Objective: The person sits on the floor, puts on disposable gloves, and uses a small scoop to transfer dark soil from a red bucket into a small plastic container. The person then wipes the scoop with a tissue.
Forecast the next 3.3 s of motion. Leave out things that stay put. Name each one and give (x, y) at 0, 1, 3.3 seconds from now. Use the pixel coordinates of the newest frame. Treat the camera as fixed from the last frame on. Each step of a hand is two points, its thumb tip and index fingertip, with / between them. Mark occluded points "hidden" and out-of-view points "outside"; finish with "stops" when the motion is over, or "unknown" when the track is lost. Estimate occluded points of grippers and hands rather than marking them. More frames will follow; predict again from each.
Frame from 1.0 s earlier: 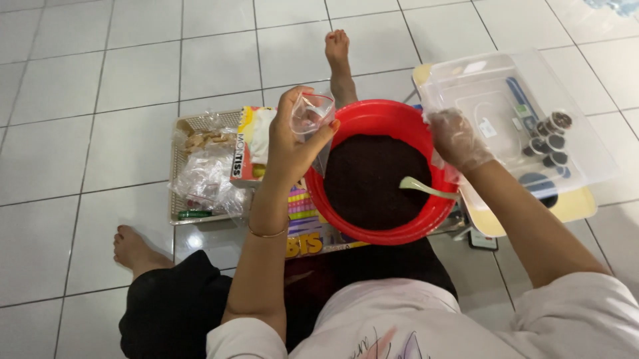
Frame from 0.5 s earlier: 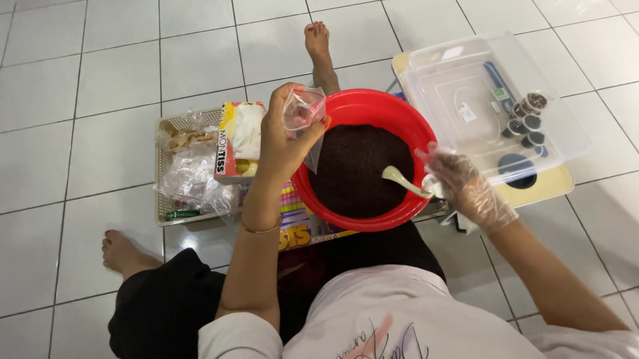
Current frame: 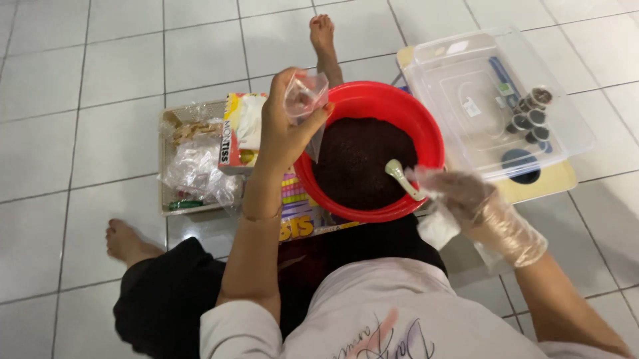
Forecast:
small clear plastic bag: (307, 102) (320, 107) (271, 110)
white tissue: (436, 223) (353, 203) (289, 257)
left hand: (332, 106)/(306, 73) (343, 112)/(322, 81) (298, 116)/(274, 90)
right hand: (432, 197)/(416, 185) (370, 224)/(339, 213) (297, 262)/(288, 257)

